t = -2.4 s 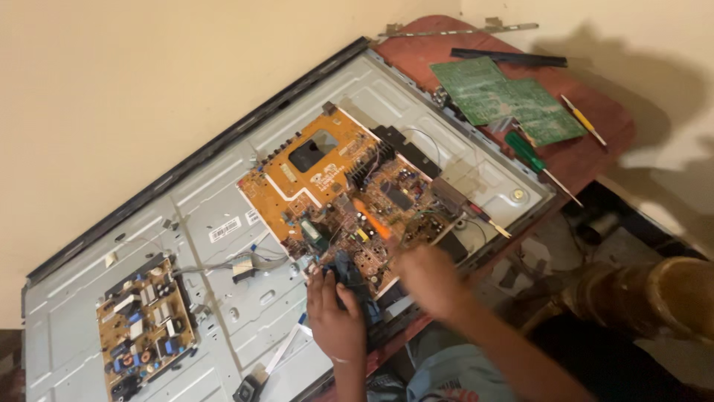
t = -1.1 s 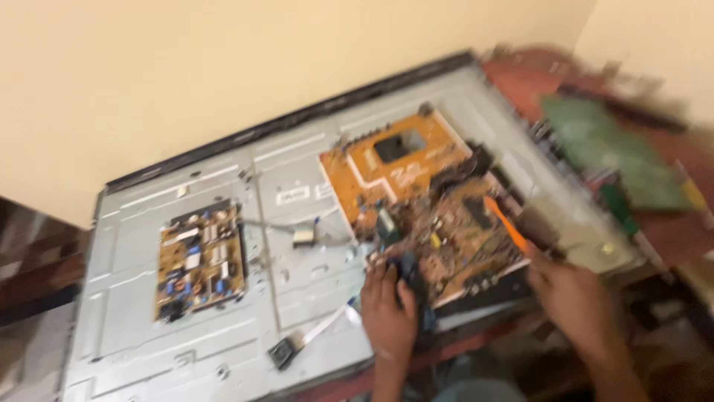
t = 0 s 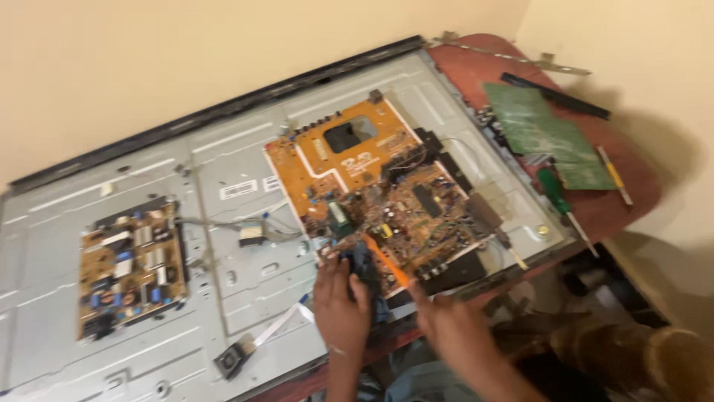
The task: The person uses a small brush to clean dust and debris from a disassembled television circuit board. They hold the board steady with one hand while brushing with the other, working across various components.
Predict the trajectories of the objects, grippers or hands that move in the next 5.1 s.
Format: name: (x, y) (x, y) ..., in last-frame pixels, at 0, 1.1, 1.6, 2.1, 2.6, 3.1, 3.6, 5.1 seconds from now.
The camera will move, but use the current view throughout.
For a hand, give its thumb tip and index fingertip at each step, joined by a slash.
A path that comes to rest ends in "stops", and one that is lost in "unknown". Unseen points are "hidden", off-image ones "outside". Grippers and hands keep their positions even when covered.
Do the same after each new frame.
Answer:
orange toothbrush: (389, 262) (461, 282) (401, 227) (461, 259) (397, 224) (465, 279) (404, 218) (465, 251)
right hand: (424, 310)/(412, 274) (483, 310)/(482, 297) (416, 277)/(420, 253) (498, 297)/(495, 284) (412, 280)/(413, 250) (513, 306)/(503, 293) (427, 256)/(425, 231) (492, 297)/(482, 267)

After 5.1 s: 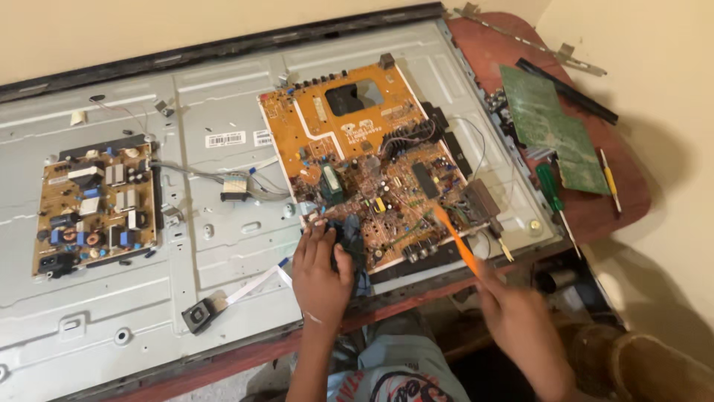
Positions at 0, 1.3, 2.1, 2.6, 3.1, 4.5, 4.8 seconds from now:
orange toothbrush: (459, 240) (416, 223) (417, 261) (433, 222) (397, 192) (377, 228) (421, 256)
right hand: (477, 290)/(472, 259) (439, 269)/(435, 249) (450, 304)/(444, 280) (453, 258)/(447, 237) (405, 231)/(410, 228) (400, 282)/(401, 249) (459, 293)/(445, 266)

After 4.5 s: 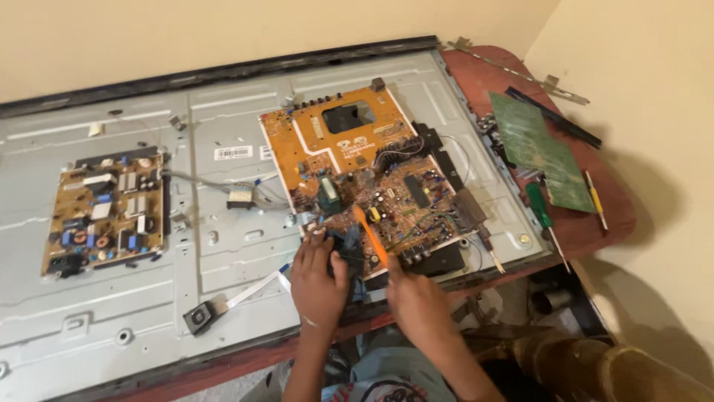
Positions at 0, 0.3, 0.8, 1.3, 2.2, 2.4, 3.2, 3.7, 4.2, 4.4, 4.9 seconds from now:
orange toothbrush: (373, 238) (414, 266) (398, 214) (359, 254) (414, 220) (395, 207) (401, 254) (437, 228) (368, 227) (370, 229) (416, 268)
right hand: (394, 289)/(395, 259) (450, 302)/(437, 276) (409, 248)/(411, 239) (380, 299)/(390, 307) (425, 252)/(427, 241) (400, 244)/(407, 232) (431, 300)/(425, 262) (454, 265)/(457, 248) (377, 271)/(382, 265) (388, 276)/(393, 250) (450, 306)/(439, 268)

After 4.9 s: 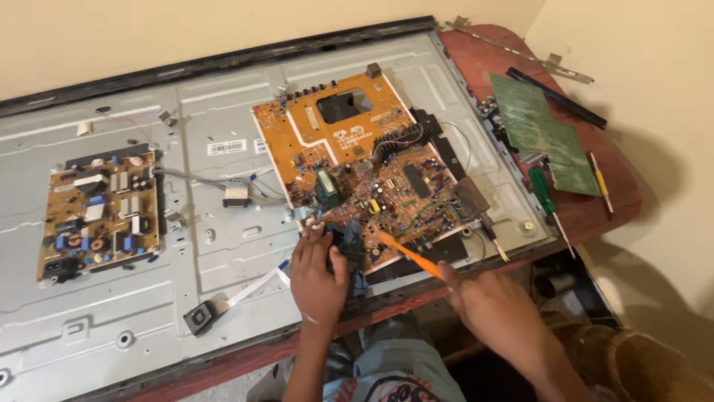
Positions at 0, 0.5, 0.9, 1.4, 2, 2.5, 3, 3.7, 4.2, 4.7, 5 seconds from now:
orange toothbrush: (417, 258) (451, 229) (393, 197) (359, 236) (428, 253) (439, 218) (388, 196) (447, 247) (459, 206) (394, 196) (368, 227)
right hand: (453, 296)/(441, 258) (476, 268)/(474, 248) (407, 235)/(411, 220) (384, 281)/(383, 265) (464, 287)/(454, 263) (459, 246)/(457, 229) (396, 247)/(406, 220) (478, 291)/(467, 271) (476, 242)/(479, 233) (405, 240)/(413, 223) (390, 274)/(394, 240)

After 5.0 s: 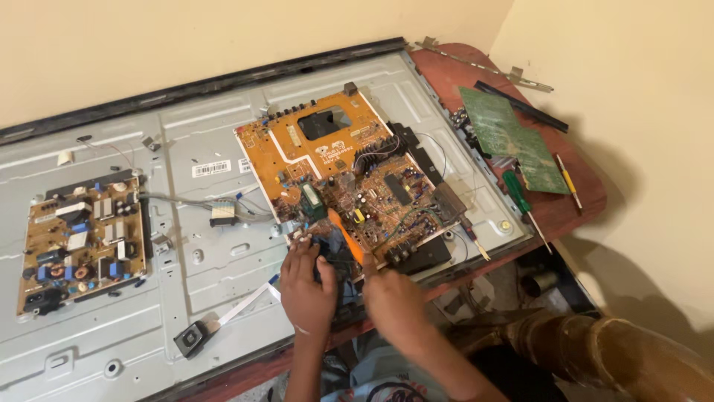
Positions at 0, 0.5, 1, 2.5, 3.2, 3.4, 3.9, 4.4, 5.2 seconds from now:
orange toothbrush: (349, 240) (398, 267) (445, 235) (404, 272) (435, 209) (400, 203) (370, 210) (380, 262) (433, 214)
right hand: (373, 284)/(375, 251) (420, 301)/(419, 296) (467, 263)/(468, 249) (436, 302)/(430, 281) (449, 242)/(449, 237) (421, 236)/(422, 231) (382, 263)/(381, 258) (409, 293)/(408, 273) (469, 223)/(461, 215)

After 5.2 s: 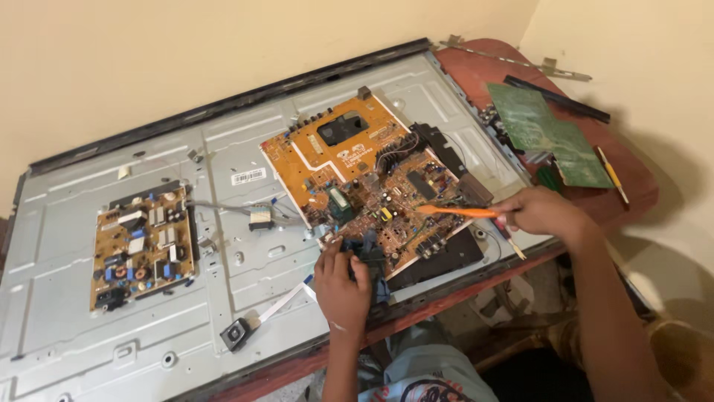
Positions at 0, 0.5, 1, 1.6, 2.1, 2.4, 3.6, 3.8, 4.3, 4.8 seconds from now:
orange toothbrush: (463, 211) (445, 203) (387, 234) (445, 261) (469, 206) (448, 194) (443, 255) (449, 253) (456, 244) (468, 187)
right hand: (501, 219)/(493, 211) (468, 233)/(472, 227) (418, 258)/(427, 270) (479, 281)/(479, 269) (501, 225)/(500, 218) (461, 224)/(469, 213) (500, 280)/(473, 257) (509, 272)/(486, 254) (504, 265)/(490, 250) (493, 216)/(495, 214)

